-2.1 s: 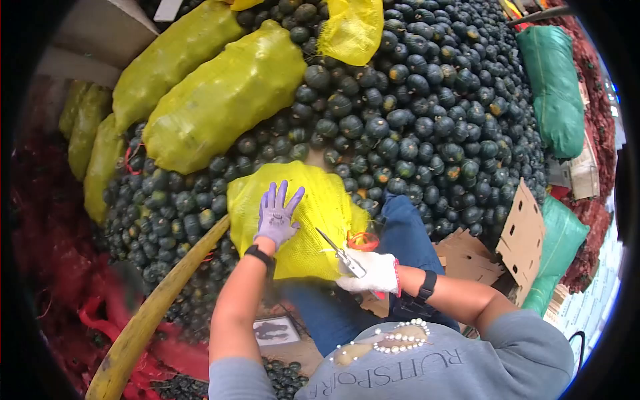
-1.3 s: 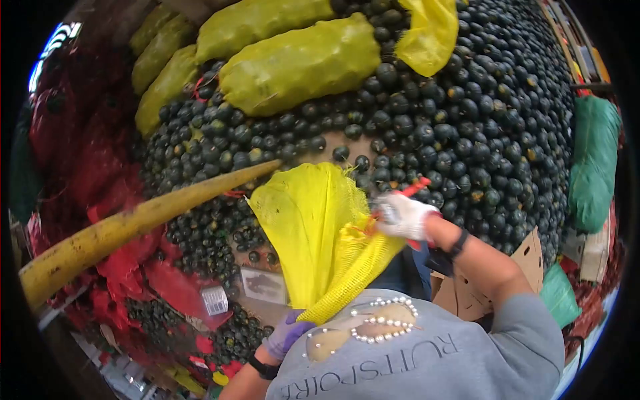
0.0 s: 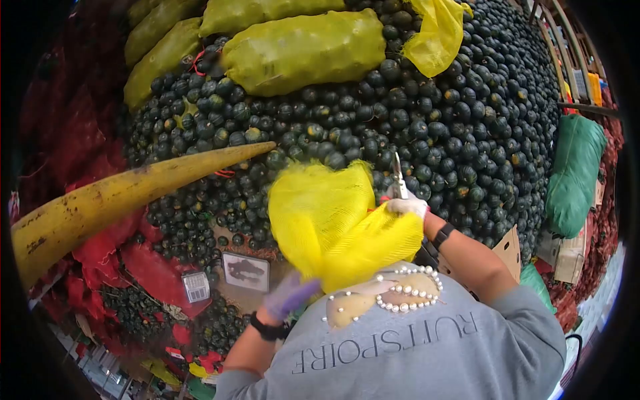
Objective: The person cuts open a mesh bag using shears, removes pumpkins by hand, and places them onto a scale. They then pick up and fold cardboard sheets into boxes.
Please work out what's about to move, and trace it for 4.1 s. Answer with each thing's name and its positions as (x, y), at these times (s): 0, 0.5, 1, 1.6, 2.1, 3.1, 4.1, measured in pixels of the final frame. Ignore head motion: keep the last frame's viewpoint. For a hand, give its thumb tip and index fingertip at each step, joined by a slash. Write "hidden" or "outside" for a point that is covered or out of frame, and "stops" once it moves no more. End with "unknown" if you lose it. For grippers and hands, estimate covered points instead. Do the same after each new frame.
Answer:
yellow mesh bag: (340, 225) (272, 218) (286, 207) (221, 209) (409, 129) (418, 24) (418, 24)
red-handled shears: (399, 183) (303, 238) (413, 149) (466, 167) (420, 73) hidden hidden
left hand: (318, 271)/(318, 254) (275, 290)/(274, 263) (248, 294)/(256, 269) (225, 292)/(230, 267) (272, 292)/(277, 281) (231, 348)/(236, 344) (236, 379)/(239, 375)
right hand: (381, 210)/(380, 201) (305, 279)/(284, 254) (385, 183)/(381, 169) (405, 219)/(398, 176) (436, 88)/(427, 82) (162, 2)/(199, 3) (186, 73)/(222, 42)

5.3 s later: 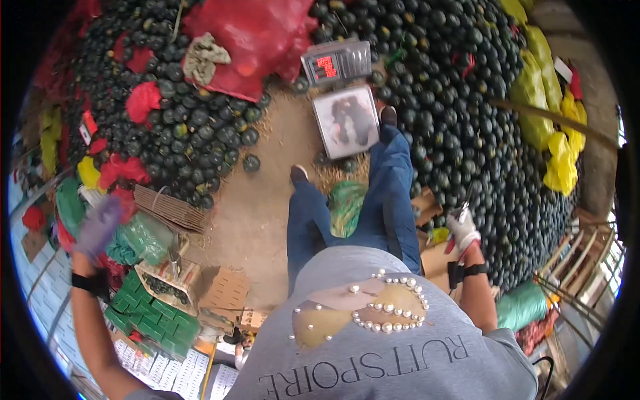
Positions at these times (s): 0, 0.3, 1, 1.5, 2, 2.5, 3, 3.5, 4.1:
red-handled shears: (463, 213) (433, 225) (403, 151) (409, 162) (414, 172) stops
digital platform scale: (347, 122) (347, 122) (347, 122) (347, 122) (347, 122) (354, 121) (336, 142) (343, 144) (351, 151)
small dark green pumpkin: (322, 160) (322, 160) (322, 160) (319, 159) (310, 172) hidden hidden hidden hidden
small dark green pumpkin: (347, 164) (347, 164) (347, 164) (347, 164) (402, 139) (462, 112) hidden hidden hidden
small striped green pumpkin: hidden hidden hidden hidden hidden hidden (368, 107) (417, 121) hidden
left hand: (117, 211)/(116, 203) (84, 108)/(82, 111) (308, 156)/(303, 154) (325, 162)/(308, 146) (320, 162)/(313, 161) (338, 117)/(325, 112) (303, 147)/(308, 152) (308, 130)/(306, 134) (285, 109)/(286, 106)
right hand: (447, 217)/(452, 213) (419, 232)/(431, 226) (405, 161)/(409, 158) (403, 169)/(405, 166) (346, 175)/(342, 170) (403, 121)/(398, 112) (362, 139)/(362, 133) (410, 124)/(414, 117) (421, 237)/(426, 232)

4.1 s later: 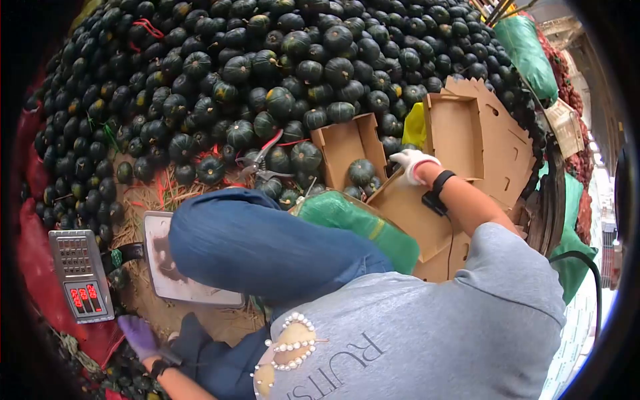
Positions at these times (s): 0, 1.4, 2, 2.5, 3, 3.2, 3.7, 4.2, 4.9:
open cardboard tray box: (410, 210) (162, 301) (178, 291) (197, 270) (191, 265) (193, 261) (190, 263) (194, 276) (190, 277)
open cardboard tray box: (455, 135) (447, 113) (410, 87) stops
stack of flat cardboard sheets: (442, 262) (442, 262) (442, 262) (411, 221) (433, 250) (467, 249) outside (325, 371) (296, 329)
left hand: (123, 321)/(126, 314) (140, 316)/(135, 310) (147, 309)/(141, 303) (168, 290)/(163, 286) (140, 262)/(130, 260) (138, 257)/(136, 252) (140, 262)/(143, 256) (149, 268)/(151, 261) (146, 267)/(149, 260)
right hand: (405, 177)/(399, 160) (447, 140)/(446, 140) (432, 190)/(429, 190) (423, 221)/(432, 216) (452, 261)/(459, 250) (484, 252)/(492, 231) (508, 335)/(508, 303) (413, 347)/(390, 295) (316, 259)/(250, 153)

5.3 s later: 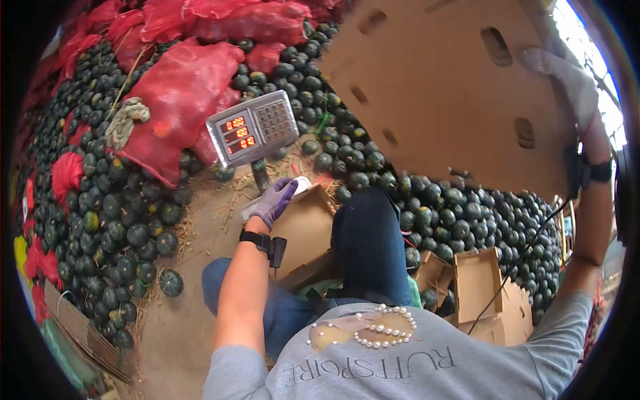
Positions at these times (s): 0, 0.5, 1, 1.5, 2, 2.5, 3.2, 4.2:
stack of flat cardboard sheets: (450, 90) (259, 181) (244, 192) (238, 129) stops
foldable cardboard box sheet: hidden (266, 170) (266, 177) (263, 168) (252, 205) (290, 232) (302, 188) (341, 269)
left hand: (296, 185)/(292, 183) (179, 252)/(191, 238) (198, 238)/(180, 235) (196, 238)/(163, 222) (154, 276)/(138, 228) (289, 330)/(285, 301) (281, 295)/(255, 265) (231, 276)/(224, 256)
right hand: (514, 65)/(505, 31) (320, 263)/(304, 250) (341, 161)/(345, 143) (368, 153)/(362, 140) (404, 139)/(379, 120) (392, 248)/(381, 240) (355, 253)/(341, 249) (362, 219)/(347, 199)

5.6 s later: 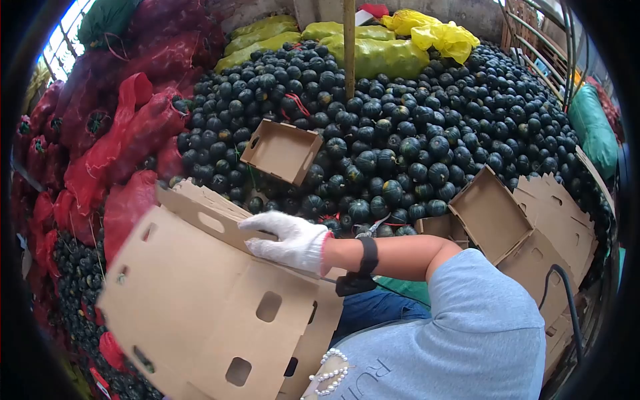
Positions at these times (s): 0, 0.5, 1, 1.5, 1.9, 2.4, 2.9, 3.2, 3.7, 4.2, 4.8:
foldable cardboard box sheet: (205, 305) (223, 289) (252, 303) (228, 291) (233, 304) (267, 144) (241, 228) (286, 318) (298, 311) (309, 309) (286, 111)
foldable cardboard box sheet: hidden hidden hidden hidden hidden (169, 313) (169, 313) (169, 313) (169, 313) (169, 313) (216, 316)
left hand: outside/(168, 389) (185, 387)/(165, 365) (188, 391)/(184, 383) (244, 374)/(223, 366) (278, 360)/(267, 356) outside (171, 399)/(150, 389) (214, 381)/(216, 363) (232, 384)/(217, 377) (244, 351)/(234, 350) (227, 372)/(217, 371)
right hand: (255, 245)/(244, 227) (262, 227)/(254, 205) (275, 233)/(252, 222) (285, 289)/(271, 263) (300, 312)/(292, 310) (277, 249)/(271, 238) (293, 298)/(272, 296) (239, 259)/(229, 221) (259, 260)/(271, 280) (261, 306)/(254, 294) (253, 257)/(253, 220)

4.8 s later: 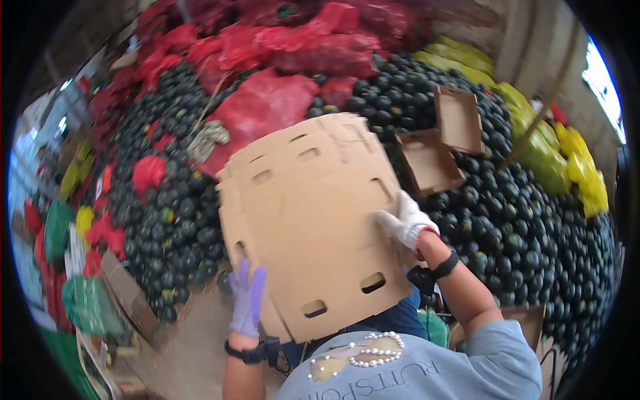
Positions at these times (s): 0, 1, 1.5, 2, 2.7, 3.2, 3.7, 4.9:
foldable cardboard box sheet: (312, 230) (361, 248) (334, 229) (328, 234) (339, 289) (364, 303) (362, 290) (472, 167)
foldable cardboard box sheet: hidden hidden hidden hidden (315, 184) (315, 184) (315, 184) (326, 114)
left hand: (257, 276)/(245, 267) (288, 339)/(287, 324) (311, 317)/(301, 294) (312, 320)/(307, 308) (243, 287)/(257, 271) (254, 290)/(255, 270) (288, 277)/(271, 241) (213, 261)/(210, 236)
right hand: (380, 215)/(400, 192) (416, 299)/(416, 283) (381, 289)/(374, 276) (365, 298)/(365, 290) (383, 235)/(387, 219) (373, 268)/(372, 253) (389, 237)/(391, 231) (432, 196)/(435, 191)

